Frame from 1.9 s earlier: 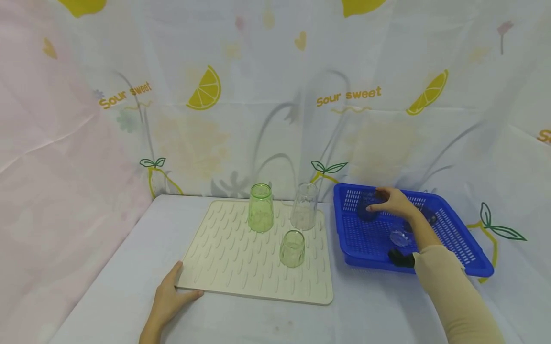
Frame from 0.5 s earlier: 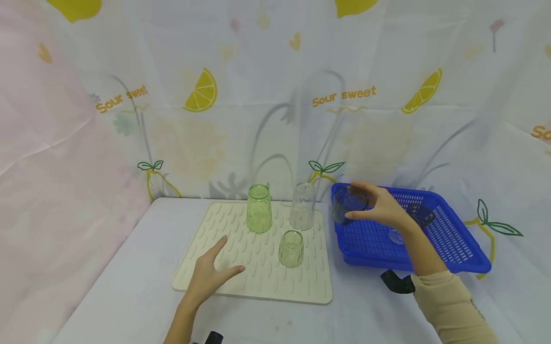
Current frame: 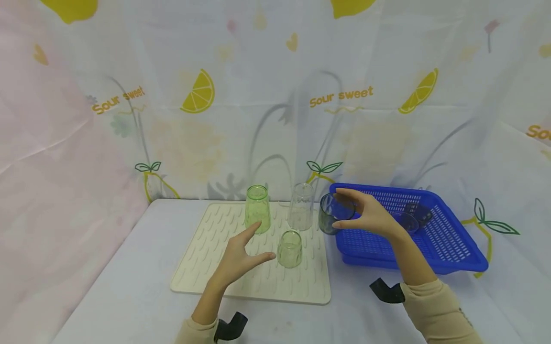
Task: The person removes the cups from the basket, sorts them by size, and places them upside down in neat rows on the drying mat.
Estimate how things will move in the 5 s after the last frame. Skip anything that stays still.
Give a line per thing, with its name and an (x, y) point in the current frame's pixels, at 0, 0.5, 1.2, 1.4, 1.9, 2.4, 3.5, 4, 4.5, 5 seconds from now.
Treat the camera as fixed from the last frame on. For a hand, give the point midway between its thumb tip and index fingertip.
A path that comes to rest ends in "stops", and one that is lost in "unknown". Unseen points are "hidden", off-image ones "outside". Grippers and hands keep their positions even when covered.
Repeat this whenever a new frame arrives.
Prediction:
smoky gray glass tumbler: (334, 214) (319, 223) (307, 230) (305, 229) (302, 228) (303, 225) (308, 224) (306, 224) (298, 227) (292, 231)
left hand: (262, 239) (283, 229) (294, 226) (296, 224) (296, 222) (297, 219) (296, 237) (278, 241) (244, 257) (207, 273)
right hand: (331, 209) (316, 217) (303, 225) (301, 225) (300, 227) (294, 238) (313, 215) (308, 214) (299, 218) (292, 221)

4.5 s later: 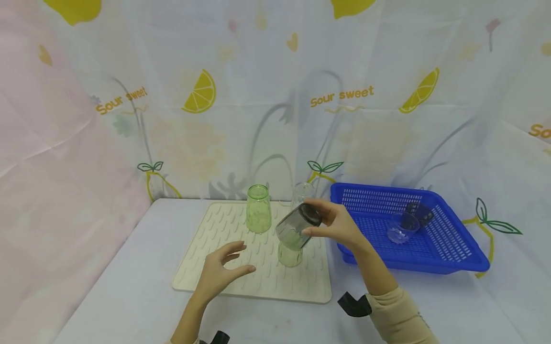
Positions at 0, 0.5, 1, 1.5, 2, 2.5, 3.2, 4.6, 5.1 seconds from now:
smoky gray glass tumbler: (298, 226) (292, 230) (291, 230) (286, 230) (267, 236) (253, 241) (251, 245) stops
left hand: (245, 256) (208, 272) (181, 286) stops
right hand: (299, 217) (292, 220) (291, 220) (285, 220) (265, 227) (249, 232) (244, 238) (251, 237) (294, 230)

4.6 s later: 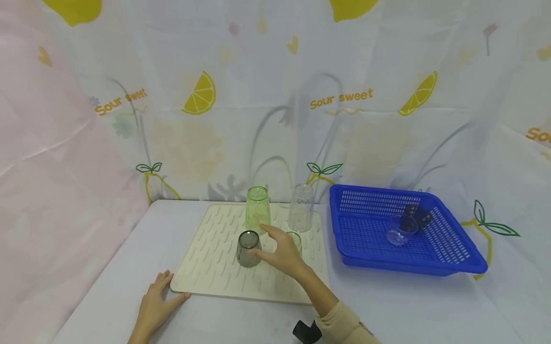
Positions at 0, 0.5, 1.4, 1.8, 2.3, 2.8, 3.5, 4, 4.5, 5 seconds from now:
short clear glass tumbler: (401, 230) (401, 230) (401, 230) (401, 230) (401, 230) (400, 231) (396, 229) (388, 233) (389, 234) (388, 224)
right hand: (251, 239) (294, 231) (362, 223) (383, 216) (395, 217) (398, 223) (393, 224) (387, 230) (384, 229) (389, 219)

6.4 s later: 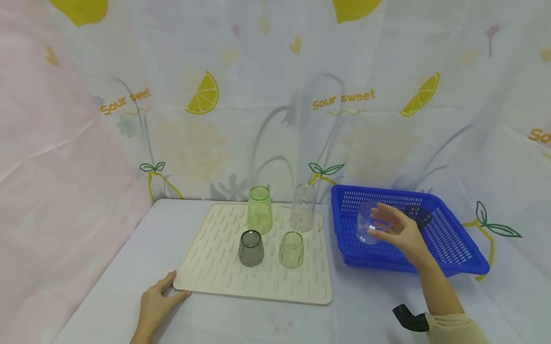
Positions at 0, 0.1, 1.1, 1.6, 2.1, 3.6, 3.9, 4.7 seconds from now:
short clear glass tumbler: (372, 224) (367, 224) (339, 230) (323, 235) (307, 241) (293, 249) (292, 246) (297, 241)
left hand: (175, 285) (175, 285) (182, 274) (214, 257) (256, 244) (288, 244) (286, 239) (281, 239)
right hand: (371, 219) (366, 219) (333, 227) (318, 232) (302, 239) (291, 242) (285, 251) (298, 249)

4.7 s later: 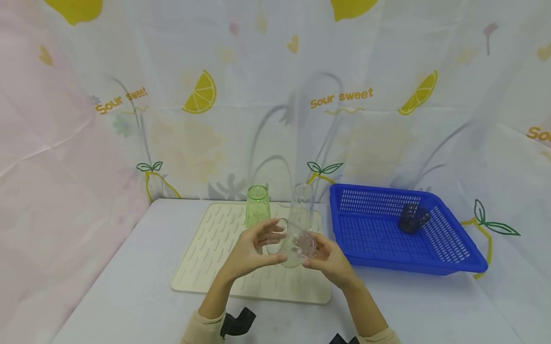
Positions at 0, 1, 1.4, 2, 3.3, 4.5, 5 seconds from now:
short clear glass tumbler: (295, 241) (297, 250) (289, 244) (283, 243) (258, 237) (223, 237) (220, 244)
left hand: (279, 238) (282, 259) (253, 264) (193, 279) (176, 285) stops
right hand: (296, 249) (296, 242) (291, 238) (284, 236) (258, 226) (214, 226) (210, 237)

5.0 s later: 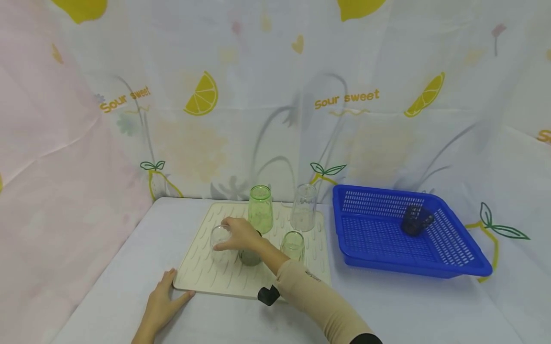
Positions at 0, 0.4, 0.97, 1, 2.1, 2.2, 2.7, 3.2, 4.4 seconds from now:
right hand: (212, 236) (210, 240) (208, 241) (208, 241) (242, 230) (246, 230) (268, 235) (303, 235) (380, 228)

